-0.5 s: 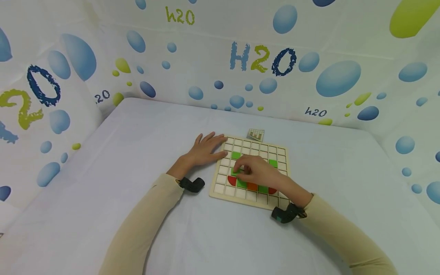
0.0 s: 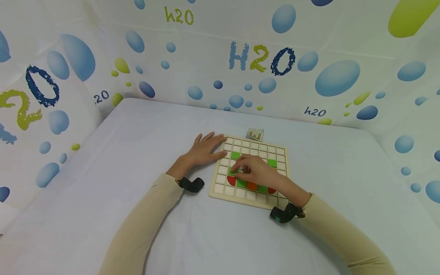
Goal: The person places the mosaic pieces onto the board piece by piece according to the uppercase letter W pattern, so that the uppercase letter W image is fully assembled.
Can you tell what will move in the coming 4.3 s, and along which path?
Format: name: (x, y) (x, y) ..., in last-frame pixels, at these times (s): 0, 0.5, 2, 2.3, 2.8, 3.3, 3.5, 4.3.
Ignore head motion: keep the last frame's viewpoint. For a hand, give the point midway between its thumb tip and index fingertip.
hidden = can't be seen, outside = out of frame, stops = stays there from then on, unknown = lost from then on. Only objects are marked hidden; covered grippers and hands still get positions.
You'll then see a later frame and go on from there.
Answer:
right hand: (228, 175) (229, 175) (257, 181) (266, 179) (280, 185) (293, 192) (297, 196) (302, 206)

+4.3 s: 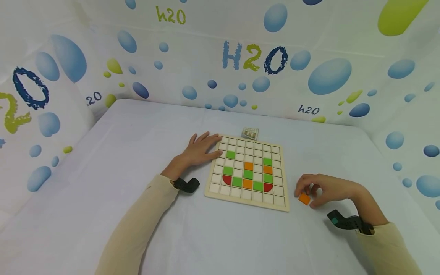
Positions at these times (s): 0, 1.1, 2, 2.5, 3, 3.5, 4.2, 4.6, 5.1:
orange square mosaic tile: (305, 199) (299, 193) (287, 182) (281, 178) (270, 177) (264, 177) (261, 178) (257, 176) (252, 175)
right hand: (298, 202) (291, 194) (280, 184) (273, 180) (263, 179) (256, 179) (253, 179) (248, 178) (243, 176)

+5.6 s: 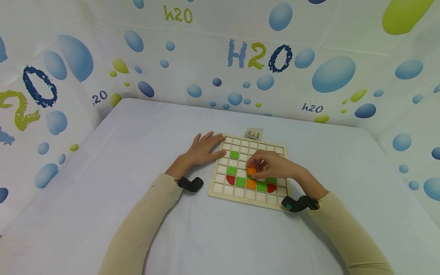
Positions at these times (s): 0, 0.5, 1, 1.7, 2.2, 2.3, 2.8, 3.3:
orange square mosaic tile: (252, 171) (248, 168) (244, 164) (240, 162) (239, 162) stops
right hand: (244, 173) (241, 170) (237, 165) (233, 164) stops

